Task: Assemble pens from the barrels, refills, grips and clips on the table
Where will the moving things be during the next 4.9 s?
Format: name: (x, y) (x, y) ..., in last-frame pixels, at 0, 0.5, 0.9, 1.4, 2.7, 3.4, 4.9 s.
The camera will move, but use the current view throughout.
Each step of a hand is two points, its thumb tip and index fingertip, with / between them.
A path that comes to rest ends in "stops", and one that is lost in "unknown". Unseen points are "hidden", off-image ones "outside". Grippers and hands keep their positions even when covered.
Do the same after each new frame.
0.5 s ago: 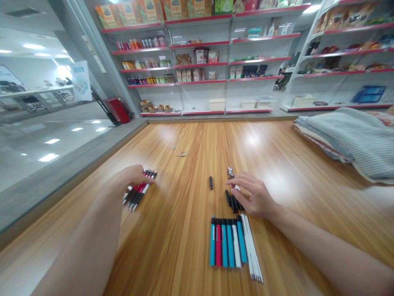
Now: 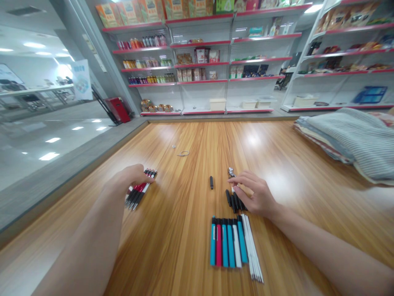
turquoise pen barrel: (213, 242) (213, 242) (213, 242) (213, 242) (213, 240) (208, 232) (215, 172)
white pen refill: hidden hidden hidden hidden (258, 248) (265, 248) (253, 201)
left hand: (157, 182)/(146, 181) (160, 167)/(147, 166) (208, 176)/(212, 170) (211, 187)/(219, 184) (207, 225)/(214, 224) (203, 217)/(213, 216) (213, 178)/(216, 183)
right hand: (237, 188)/(230, 182) (247, 173)/(243, 170) (245, 173)/(242, 170) (239, 184)/(234, 184) (253, 236)/(267, 233) (259, 235)/(273, 234) (245, 192)/(248, 194)

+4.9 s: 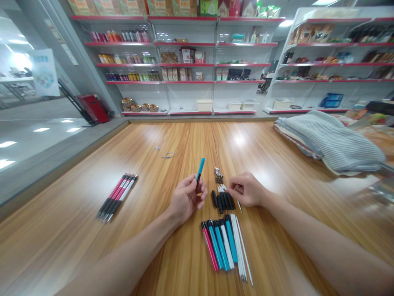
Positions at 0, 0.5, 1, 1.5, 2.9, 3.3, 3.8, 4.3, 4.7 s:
turquoise pen barrel: (200, 173) (212, 180) (215, 183) (210, 178) (207, 190) (210, 185) (210, 183) (208, 178) (208, 177)
small white plastic pen insert: hidden hidden hidden hidden hidden hidden (219, 187) (222, 174) hidden
left hand: (199, 179)/(201, 185) (209, 184)/(212, 189) (212, 187)/(215, 192) (207, 184)/(211, 189) (206, 187)/(208, 191) (206, 185)/(208, 189) (205, 184)/(208, 189) (205, 182)/(207, 187) (208, 183)/(211, 187)
right hand: (231, 192)/(234, 193) (233, 195)/(231, 193) (234, 197)/(232, 196) (228, 188)/(227, 187) (225, 189)/(224, 188) (223, 189)/(222, 188) (223, 189)/(221, 189) (225, 178)/(225, 176) (219, 191)/(216, 189)

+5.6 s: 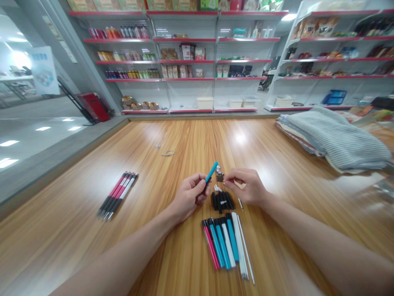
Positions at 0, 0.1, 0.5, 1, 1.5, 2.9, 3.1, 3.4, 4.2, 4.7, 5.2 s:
turquoise pen barrel: (210, 174) (210, 175) (212, 176) (215, 178) (219, 180) (209, 181) (215, 181) (207, 175) (214, 189) hidden hidden
white pen refill: (239, 200) (239, 200) (239, 200) (239, 200) (239, 200) (222, 177) (219, 163) (216, 149) (225, 180) (217, 175) (211, 173)
left hand: (208, 180)/(209, 184) (208, 180)/(209, 184) (209, 182)/(210, 186) (210, 183)/(213, 187) (212, 185)/(215, 189) (204, 182)/(207, 186) (210, 185)/(213, 190) (206, 180)/(209, 185) (217, 191)/(218, 195) (212, 183)/(215, 186) (208, 179)/(208, 187)
right hand: (227, 184)/(226, 184) (227, 196)/(224, 192) (225, 206)/(223, 205) (233, 171)/(233, 174) (234, 170)/(233, 172) (231, 174)/(230, 178) (232, 174)/(228, 176) (227, 184)/(227, 178) (229, 175)/(221, 181) (230, 172)/(224, 174) (225, 179)/(226, 180)

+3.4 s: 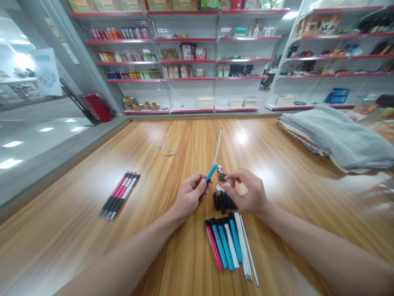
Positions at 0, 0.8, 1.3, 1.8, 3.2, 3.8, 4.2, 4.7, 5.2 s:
turquoise pen barrel: (210, 174) (217, 189) hidden hidden hidden hidden hidden hidden hidden
white pen refill: (219, 148) (228, 180) (220, 175) (214, 172) (219, 180) (218, 185) (219, 183) stops
left hand: (208, 180)/(212, 185) (219, 191)/(221, 195) (215, 183)/(218, 186) (211, 178)/(211, 187) (214, 186)/(212, 193) (215, 190)/(212, 195) (215, 188)/(212, 193) stops
right hand: (230, 183)/(229, 177) (232, 175)/(224, 181) (233, 171)/(227, 174) (228, 179)/(228, 180) (233, 173)/(231, 176) (228, 180)/(226, 183) (234, 168)/(229, 169) (230, 177)/(225, 173) (230, 178)/(225, 178)

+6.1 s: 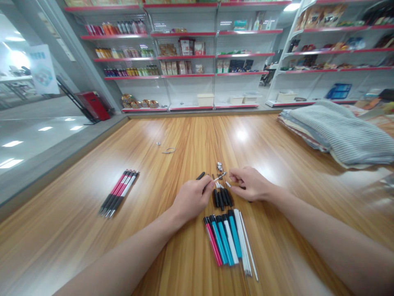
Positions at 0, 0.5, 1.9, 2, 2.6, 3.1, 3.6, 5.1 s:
black pen grip: (234, 192) (237, 172) (236, 180) (236, 180) (234, 182) (226, 183) (222, 185) (221, 184)
left hand: (214, 184)/(211, 190) (214, 184)/(212, 190) (217, 190)/(215, 186) stops
right hand: (237, 187)/(236, 184) (241, 165)/(236, 166) (225, 181)/(225, 185) (224, 182)/(225, 186) (225, 183)/(230, 189) (224, 188)/(225, 188) (227, 186)/(225, 180) (231, 168)/(228, 172)

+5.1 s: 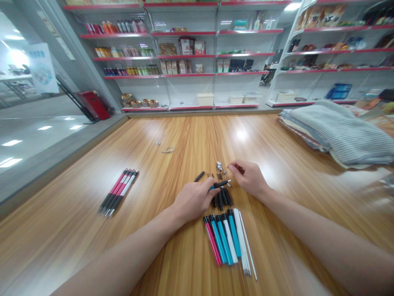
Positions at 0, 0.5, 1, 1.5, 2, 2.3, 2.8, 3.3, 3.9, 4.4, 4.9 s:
turquoise pen barrel: (211, 188) (210, 187) (208, 185) (208, 184) (207, 185) (206, 184) (210, 181) (206, 172) (207, 170) stops
black pen grip: (221, 183) (218, 178) (218, 179) (217, 179) (216, 180) (216, 180) (219, 179) (224, 171) (226, 170) stops
silver pen tip: (229, 167) (226, 173) (226, 174) (225, 174) (223, 176) (222, 178) hidden hidden hidden hidden hidden
left hand: (218, 190)/(216, 186) (215, 184)/(217, 183) (216, 185)/(217, 182) (216, 185)/(217, 182) (216, 185)/(218, 182) (210, 181)/(214, 180) (211, 183)/(214, 182) (197, 168)/(196, 177) (195, 166)/(198, 169) (196, 168)/(197, 167) (199, 169)/(200, 168)
right hand: (231, 168)/(228, 171) (226, 173)/(226, 175) (230, 169)/(228, 173) (229, 173)/(226, 174) (226, 176)/(222, 176) (224, 179)/(219, 178) (226, 176)/(227, 181) (232, 170)/(234, 177) (234, 169)/(237, 177) stops

